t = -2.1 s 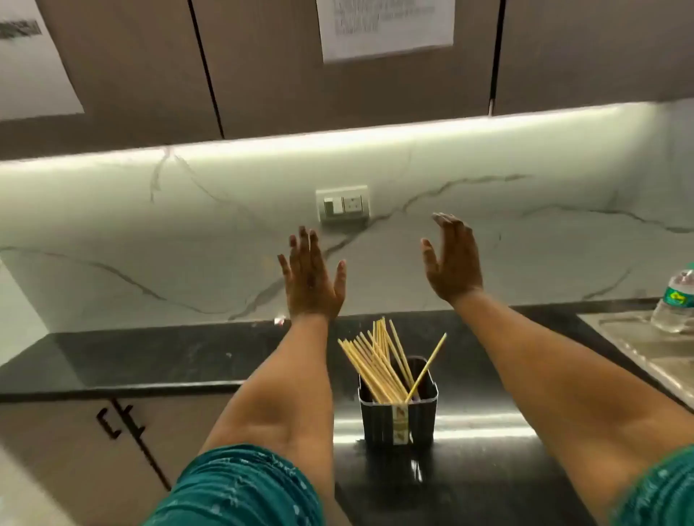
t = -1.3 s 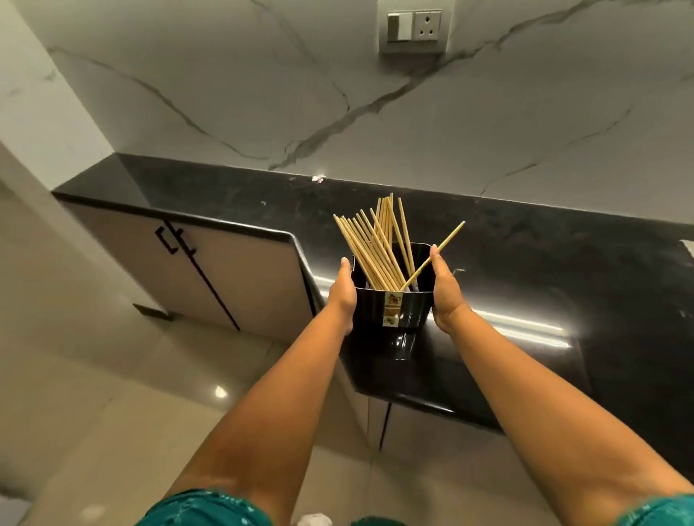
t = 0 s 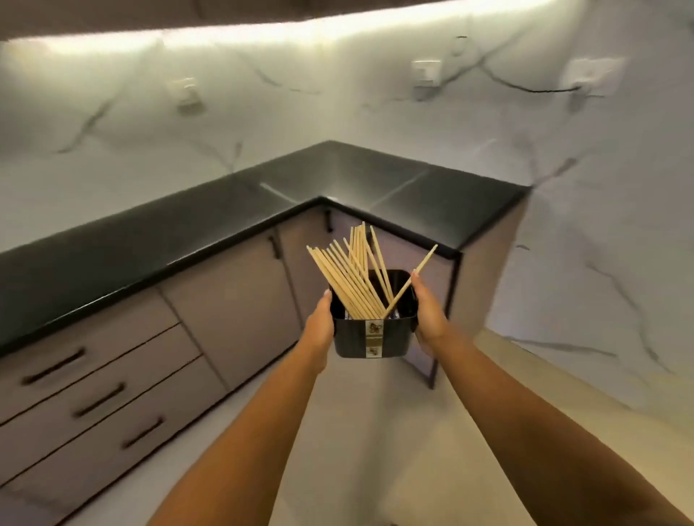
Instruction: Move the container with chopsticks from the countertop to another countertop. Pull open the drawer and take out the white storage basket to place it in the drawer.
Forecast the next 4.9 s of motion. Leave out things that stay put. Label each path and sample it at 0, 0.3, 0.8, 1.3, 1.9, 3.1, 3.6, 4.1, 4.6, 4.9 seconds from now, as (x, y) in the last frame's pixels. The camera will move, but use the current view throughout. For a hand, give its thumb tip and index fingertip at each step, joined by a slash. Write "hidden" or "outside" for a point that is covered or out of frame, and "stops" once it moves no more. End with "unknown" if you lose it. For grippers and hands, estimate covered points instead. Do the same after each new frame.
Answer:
black plastic container: (374, 320) (242, 296) (58, 322) outside outside outside stops
drawer with black handle: (60, 363) (60, 363) (60, 363) (60, 363) (60, 363) (55, 372) (56, 383) (64, 420) (71, 446) (70, 446)
left hand: (324, 291)/(335, 298) (181, 278)/(207, 278) outside outside outside (36, 378)/(41, 378) (29, 416)/(39, 413) (43, 503)/(48, 500) outside outside
right hand: (400, 274)/(375, 285) (253, 243)/(236, 261) (52, 258)/(26, 284) outside outside/(6, 257) (57, 376)/(60, 362) (59, 418)/(65, 393) (80, 508)/(82, 468) outside/(89, 508) outside/(91, 512)

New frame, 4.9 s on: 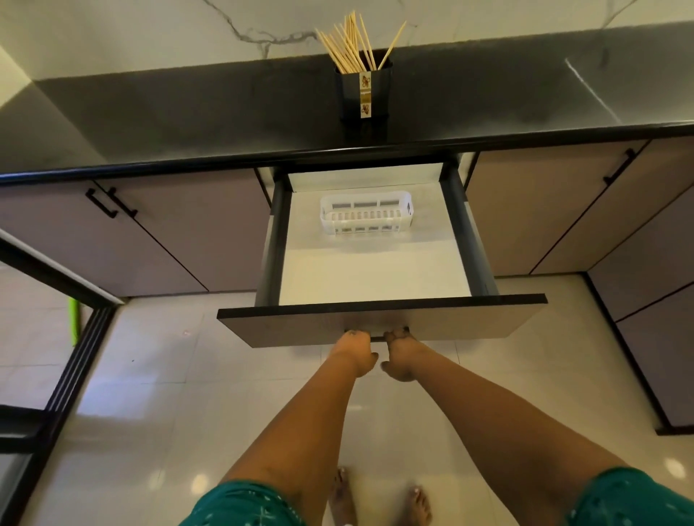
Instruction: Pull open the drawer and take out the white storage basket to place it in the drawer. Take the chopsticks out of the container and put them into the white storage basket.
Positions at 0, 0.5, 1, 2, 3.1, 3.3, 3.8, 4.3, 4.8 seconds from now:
white slotted storage basket: (367, 213) (367, 213) (366, 202) (368, 237) (377, 238) stops
bunch of wooden chopsticks: hidden hidden hidden hidden hidden hidden hidden (360, 39) outside
left hand: (374, 351)/(366, 337) (380, 251)/(379, 253) (335, 210)/(323, 209) (326, 234)/(320, 240) (321, 113)/(308, 108) (328, 79)/(316, 75) (351, 63)/(323, 40) (348, 61)/(315, 55) (340, 41)/(327, 28)
right hand: (382, 361)/(388, 334) (390, 253)/(391, 260) (411, 194)/(416, 195) (410, 233)/(416, 234) (368, 124)/(373, 121) (356, 89)/(362, 90) (383, 51)/(405, 56) (357, 44)/(364, 50) outside

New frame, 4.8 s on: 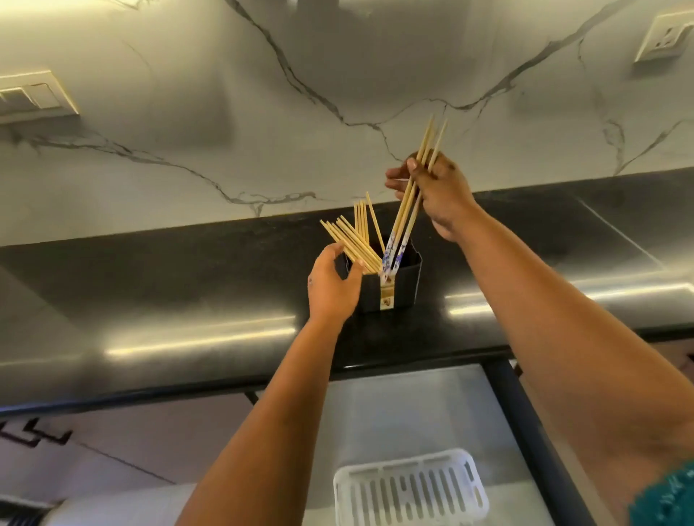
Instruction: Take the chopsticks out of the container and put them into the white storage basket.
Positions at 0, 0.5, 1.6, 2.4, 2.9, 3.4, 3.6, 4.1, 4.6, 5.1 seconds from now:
bunch of wooden chopsticks: (412, 201) (402, 379) (408, 479) outside stops
bunch of wooden chopsticks: hidden hidden hidden hidden hidden hidden hidden (362, 241) (391, 197) (413, 344)
left hand: (360, 262)/(341, 243) (412, 379)/(415, 373) (350, 460)/(359, 462) (341, 515)/(347, 514) (351, 497)/(332, 475) (368, 288)/(358, 278) (364, 252)/(355, 244) (345, 271)/(348, 267) (349, 270)/(350, 265) (402, 368)/(399, 384)
right hand: (411, 165)/(403, 167) (402, 324)/(385, 335) (442, 487)/(435, 465) (424, 508)/(423, 504) (410, 476)/(411, 475) (372, 279)/(377, 274) (371, 247)/(376, 243) (364, 256)/(371, 256) (382, 195)/(387, 194) (406, 326)/(398, 327)

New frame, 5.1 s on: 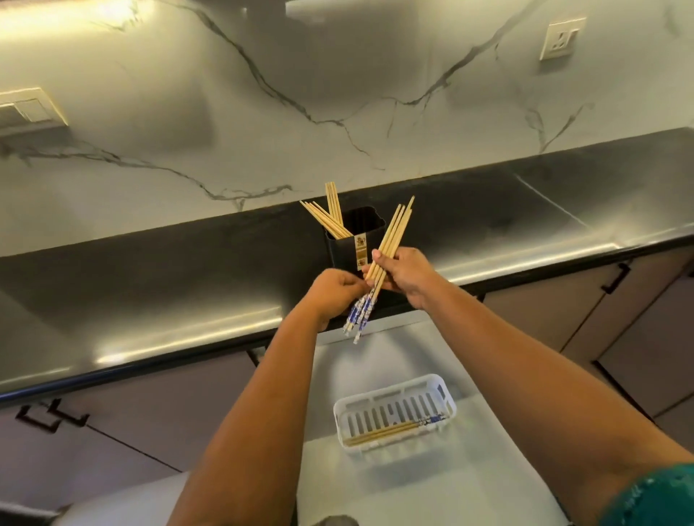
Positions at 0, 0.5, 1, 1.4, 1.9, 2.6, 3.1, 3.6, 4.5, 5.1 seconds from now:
bunch of wooden chopsticks: (381, 269) (342, 305) (331, 323) (353, 315) (391, 361) (393, 414) (392, 410) (392, 415) stops
left hand: (374, 286)/(373, 298) (362, 305)/(368, 301) (360, 320)/(369, 312) (383, 337)/(393, 334) (357, 389)/(361, 395) (347, 432)/(345, 425) stops
right hand: (374, 257)/(369, 261) (406, 288)/(386, 294) (426, 313)/(398, 314) (377, 310)/(385, 305) (402, 372)/(401, 372) (412, 411)/(397, 401) (402, 410)/(390, 403) (396, 420)/(387, 409) (403, 408)/(396, 408) (425, 374)/(421, 378)

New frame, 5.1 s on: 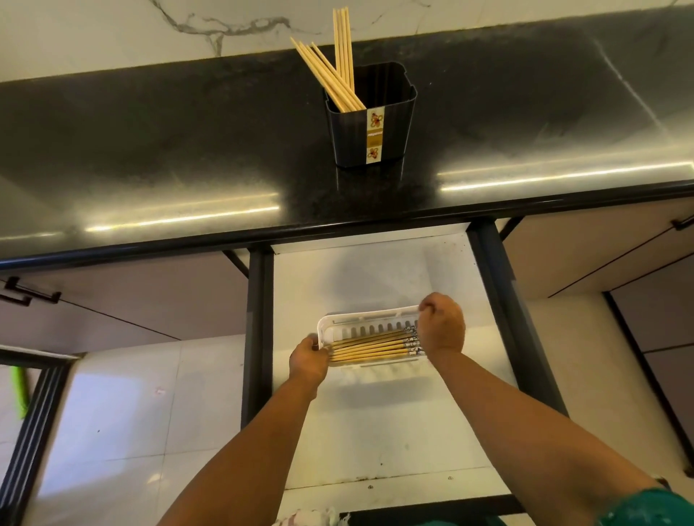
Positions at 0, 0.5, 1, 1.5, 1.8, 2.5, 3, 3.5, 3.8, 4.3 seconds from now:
black plastic container: (371, 118) (371, 118) (371, 118) (371, 118) (371, 118) (369, 121) (362, 126) (360, 132) (362, 126) (361, 121)
bunch of wooden chopsticks: hidden hidden hidden hidden hidden hidden (331, 85) (335, 76) outside (360, 236)
left hand: (327, 346)/(324, 339) (327, 341)/(328, 337) (379, 354)/(366, 320) (376, 363)/(353, 332) (373, 297)/(365, 288) (330, 84)/(317, 70) (327, 104)/(310, 88) (326, 122)/(315, 112) (318, 90)/(306, 80) (349, 195)/(368, 193)
right hand: (428, 302)/(422, 304) (462, 308)/(450, 321) (387, 354)/(395, 329) (395, 361)/(404, 327) (385, 273)/(391, 275) (352, 105)/(358, 94) (357, 110)/(355, 108) (349, 106)/(348, 93) (348, 12)/outside (355, 246)/(346, 246)

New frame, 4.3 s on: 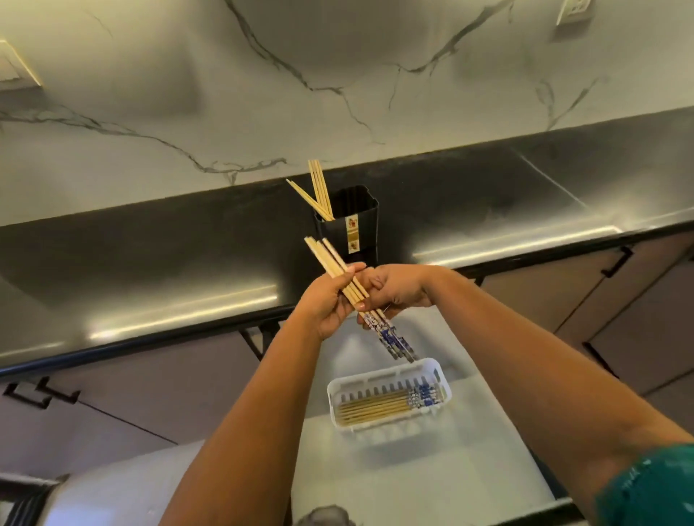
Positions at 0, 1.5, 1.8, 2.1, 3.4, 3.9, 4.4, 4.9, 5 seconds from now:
bunch of wooden chopsticks: (360, 299) (388, 390) (395, 387) (387, 390) (385, 391) hidden hidden hidden hidden
left hand: (349, 272)/(362, 269) (349, 381)/(356, 377) (323, 394)/(320, 393) (346, 400)/(339, 394) (343, 405)/(339, 395) (341, 409)/(338, 404) stops
right hand: (357, 306)/(351, 307) (429, 391)/(418, 377) (433, 388)/(424, 374) (412, 386)/(412, 374) (397, 389)/(394, 378) (386, 399)/(389, 397) (391, 407)/(390, 406) (392, 391)/(391, 386) (420, 367)/(416, 363)

